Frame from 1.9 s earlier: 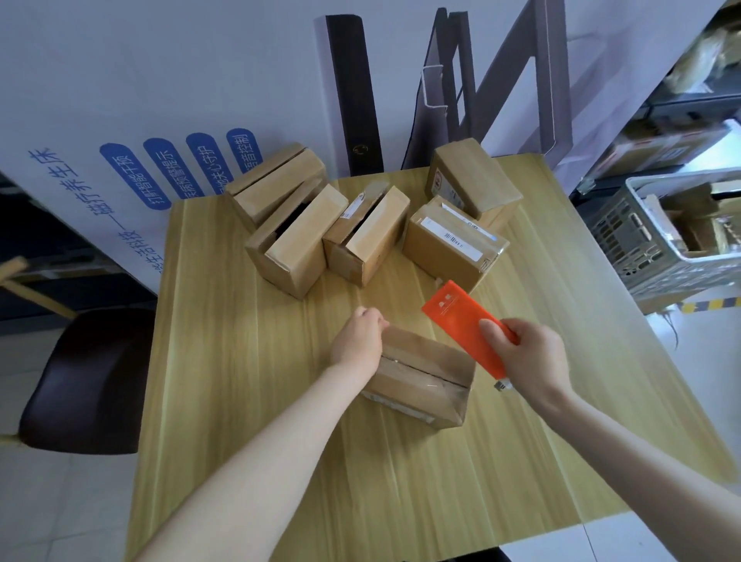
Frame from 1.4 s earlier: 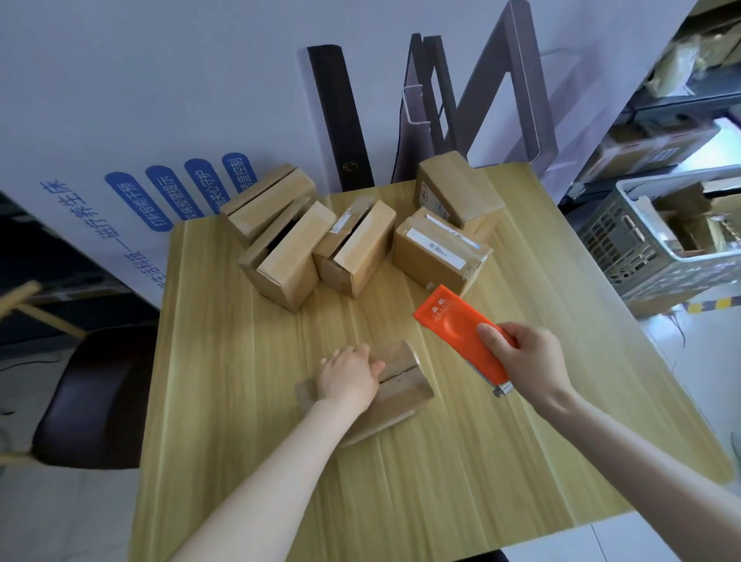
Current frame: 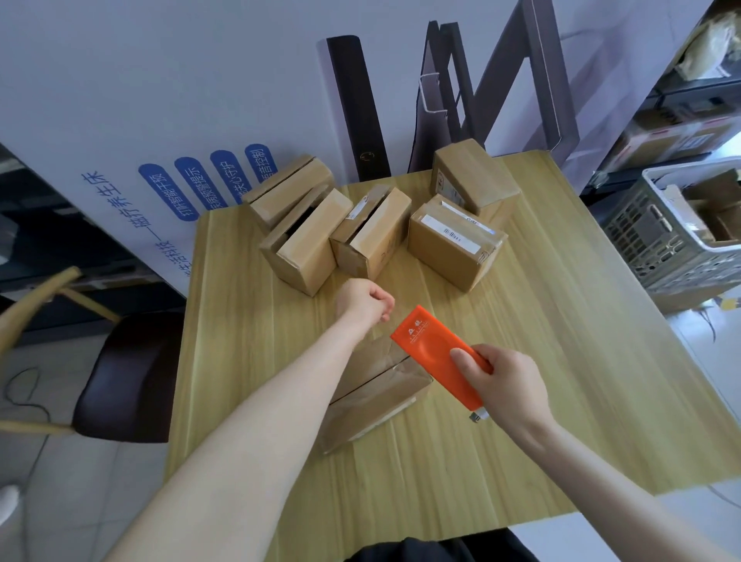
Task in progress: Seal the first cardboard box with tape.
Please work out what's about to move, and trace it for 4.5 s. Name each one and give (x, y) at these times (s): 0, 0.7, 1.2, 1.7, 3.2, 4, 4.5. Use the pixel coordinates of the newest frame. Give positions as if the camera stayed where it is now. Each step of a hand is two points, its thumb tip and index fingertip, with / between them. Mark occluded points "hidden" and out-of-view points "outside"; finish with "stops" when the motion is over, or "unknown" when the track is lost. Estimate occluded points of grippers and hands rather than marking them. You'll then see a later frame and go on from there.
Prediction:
orange tape dispenser: (440, 357) (418, 360) (453, 368) (456, 379) (455, 382) (450, 354) (472, 317)
plain brown cardboard box: (370, 392) (370, 392) (370, 392) (370, 392) (370, 353) (409, 367) (437, 351)
left hand: (386, 307)/(394, 308) (351, 291)/(357, 296) (371, 293)/(378, 297) (369, 303)/(376, 306) (376, 308)/(369, 319) (367, 309)/(364, 326) (358, 319)/(361, 333)
right hand: (456, 350)/(465, 375) (431, 358)/(442, 378) (472, 366)/(480, 390) (472, 371)/(488, 399) (469, 375)/(485, 399) (463, 343)/(471, 357) (483, 310)/(504, 329)

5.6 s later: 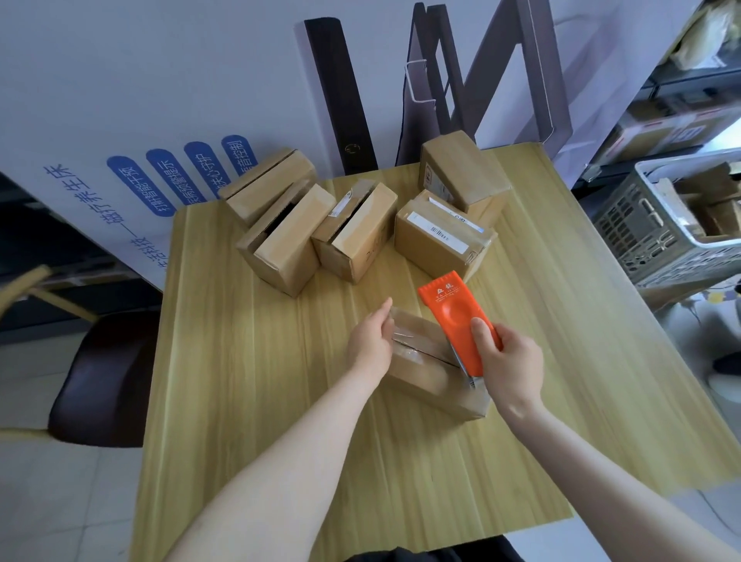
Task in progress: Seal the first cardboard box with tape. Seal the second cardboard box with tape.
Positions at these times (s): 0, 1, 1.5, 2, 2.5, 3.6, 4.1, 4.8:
orange tape dispenser: (460, 323) (446, 324) (448, 322) (472, 315) (470, 310) (438, 273) (432, 305) (437, 337)
plain brown cardboard box: (432, 365) (424, 363) (426, 363) (434, 364) (289, 347) (229, 322) stops
small cardboard box with a short white label: (354, 229) (354, 229) (354, 229) (354, 229) (354, 229) (353, 219) (392, 355) (385, 369)
left hand: (386, 320)/(389, 298) (361, 363)/(365, 353) (387, 378)/(366, 356) (421, 328)/(411, 291) (292, 330)/(277, 307) (361, 246)/(356, 214) (353, 386)/(395, 356) (383, 299)/(390, 300)
right hand: (479, 321)/(493, 358) (464, 322)/(475, 355) (466, 317)/(470, 345) (493, 317)/(503, 356) (489, 309)/(482, 335) (454, 273)/(444, 290) (454, 303)/(446, 314) (461, 329)/(458, 340)

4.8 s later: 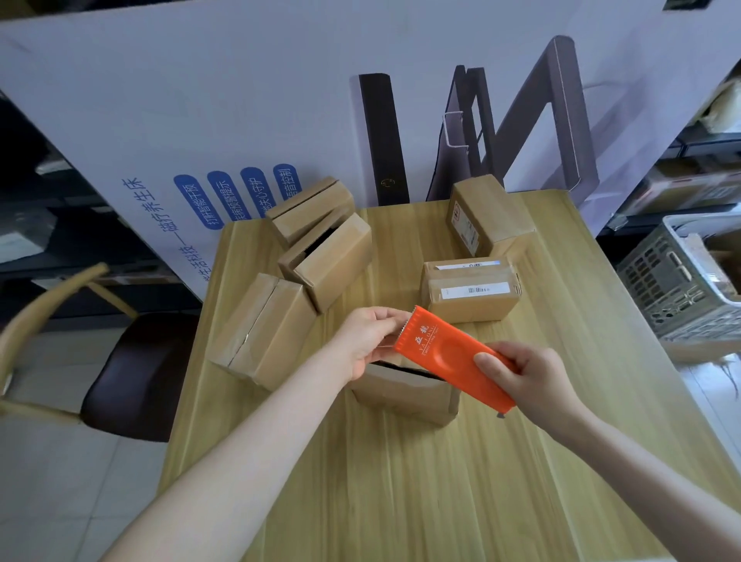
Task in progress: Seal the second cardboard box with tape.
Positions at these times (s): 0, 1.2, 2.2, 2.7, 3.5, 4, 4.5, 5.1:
orange tape dispenser: (455, 359) (447, 373) (440, 374) (440, 376) (508, 399) (509, 399) (526, 405) (491, 387)
small cardboard box with a short white label: (406, 388) (406, 388) (402, 378) (400, 376) (413, 375) stops
left hand: (408, 321)/(414, 322) (332, 337)/(336, 341) (351, 355)/(347, 342) (359, 341)/(366, 330) (398, 345)/(399, 351) (446, 352)/(436, 366) (449, 351)/(436, 365) (454, 351)/(436, 367)
right hand: (478, 355)/(474, 365) (451, 356)/(474, 373) (445, 356)/(467, 372) (446, 360)/(462, 377) (517, 389)/(528, 402) (517, 391)/(526, 401) (528, 392)/(548, 411) (495, 359)/(503, 363)

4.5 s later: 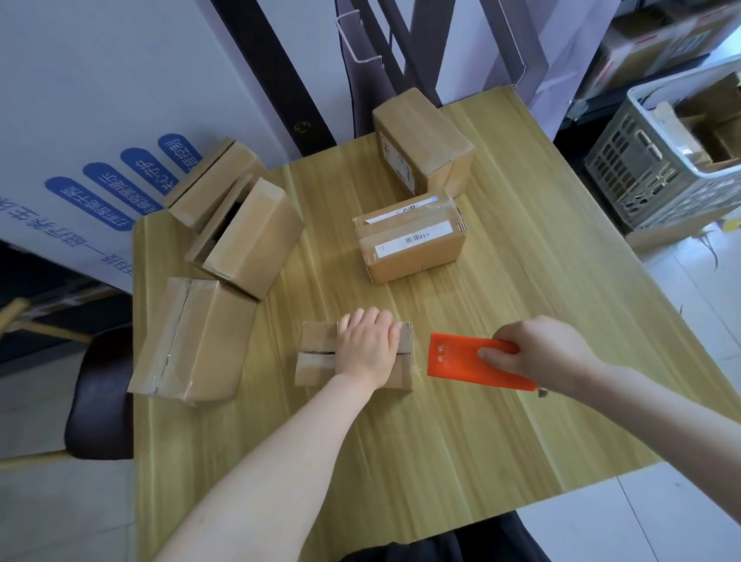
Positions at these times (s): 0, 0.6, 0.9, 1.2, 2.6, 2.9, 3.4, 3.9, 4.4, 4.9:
orange tape dispenser: (480, 362) (439, 351) (437, 353) (433, 353) (421, 346) (418, 354) (417, 358) (395, 338) (461, 319) (437, 301)
small cardboard box with a short white label: (354, 356) (350, 360) (350, 363) (350, 364) (380, 405) stops
left hand: (391, 318)/(385, 333) (396, 318)/(385, 336) (399, 320)/(384, 338) (397, 321)/(385, 339) (330, 292)/(360, 305) (347, 307)/(358, 313) (354, 317)/(356, 317) (331, 307)/(335, 306) (301, 335)/(300, 334) (312, 350)/(311, 337)
right hand: (480, 347)/(504, 362) (440, 318)/(447, 322) (438, 314)/(436, 319) (437, 315)/(434, 319) (450, 329)/(441, 351) (448, 334)/(437, 352) (442, 339)/(433, 355) (416, 327)/(413, 335) (466, 305)/(481, 317) (425, 285)/(454, 288)

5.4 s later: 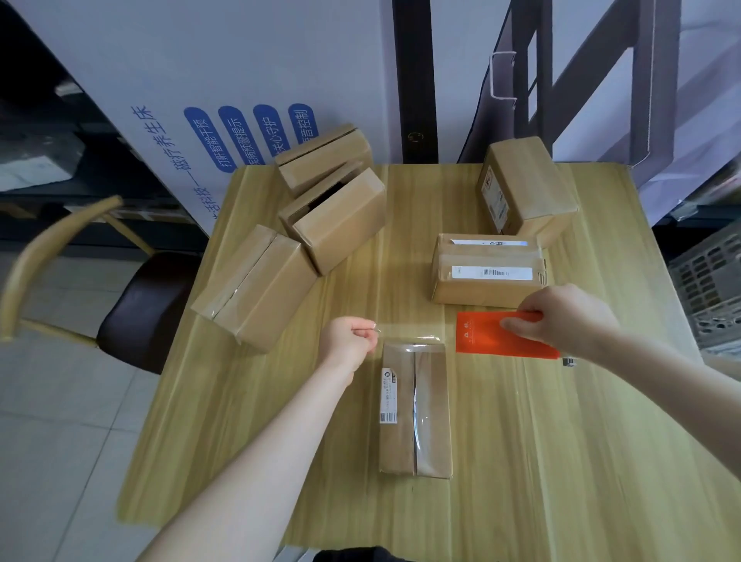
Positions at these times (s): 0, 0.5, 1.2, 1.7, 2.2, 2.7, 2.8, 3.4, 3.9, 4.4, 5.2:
orange tape dispenser: (507, 334) (490, 341) (471, 344) (485, 341) (525, 358) (539, 379) (547, 377) (513, 372) (478, 360) (452, 352) (487, 386)
small cardboard box with a short white label: (415, 409) (415, 409) (406, 410) (434, 406) (447, 409) (445, 408) (443, 410) (374, 375) (359, 401) stops
left hand: (367, 341)/(374, 327) (374, 342)/(367, 329) (378, 334)/(386, 371) (377, 349)/(399, 375) (433, 344)/(435, 320) (436, 346)/(425, 347) (434, 345)/(432, 317) (380, 345)/(364, 333) (403, 310)/(404, 304) (403, 304)/(404, 308) (366, 306)/(363, 308)
right hand: (502, 316)/(528, 329) (490, 323)/(516, 337) (473, 321)/(495, 334) (488, 325)/(507, 341) (538, 348)/(556, 373) (554, 367)/(570, 398) (562, 368)/(578, 398) (531, 367)/(535, 394) (497, 356)/(498, 367) (471, 350)/(474, 365) (502, 374)/(514, 398)

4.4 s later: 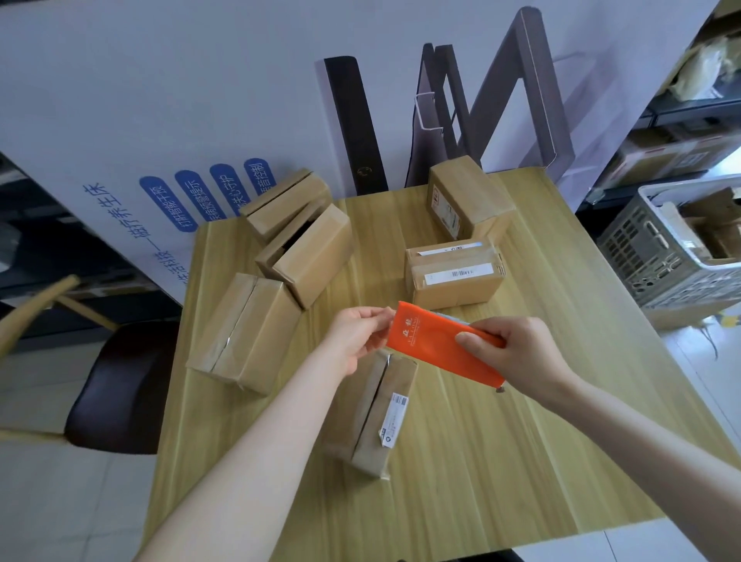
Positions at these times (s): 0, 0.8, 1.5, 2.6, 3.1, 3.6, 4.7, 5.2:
orange tape dispenser: (446, 343) (481, 367) (464, 366) (474, 379) (472, 393) (467, 340) (508, 338) (507, 346)
small cardboard box with a short white label: (370, 414) (370, 414) (370, 414) (374, 404) (373, 403) (414, 395) (432, 380) (398, 343)
left hand: (393, 314)/(395, 316) (357, 325)/(355, 328) (351, 340)/(361, 339) (363, 337)/(362, 354) (363, 338)/(364, 353) (353, 353)/(339, 354) (406, 347)/(411, 334) (380, 320)/(374, 298)
right hand: (462, 336)/(467, 349) (490, 353)/(505, 371) (468, 349)/(489, 369) (484, 368)/(493, 381) (472, 370)/(487, 381) (474, 327)/(496, 349) (520, 329)/(528, 350) (521, 338)/(525, 361)

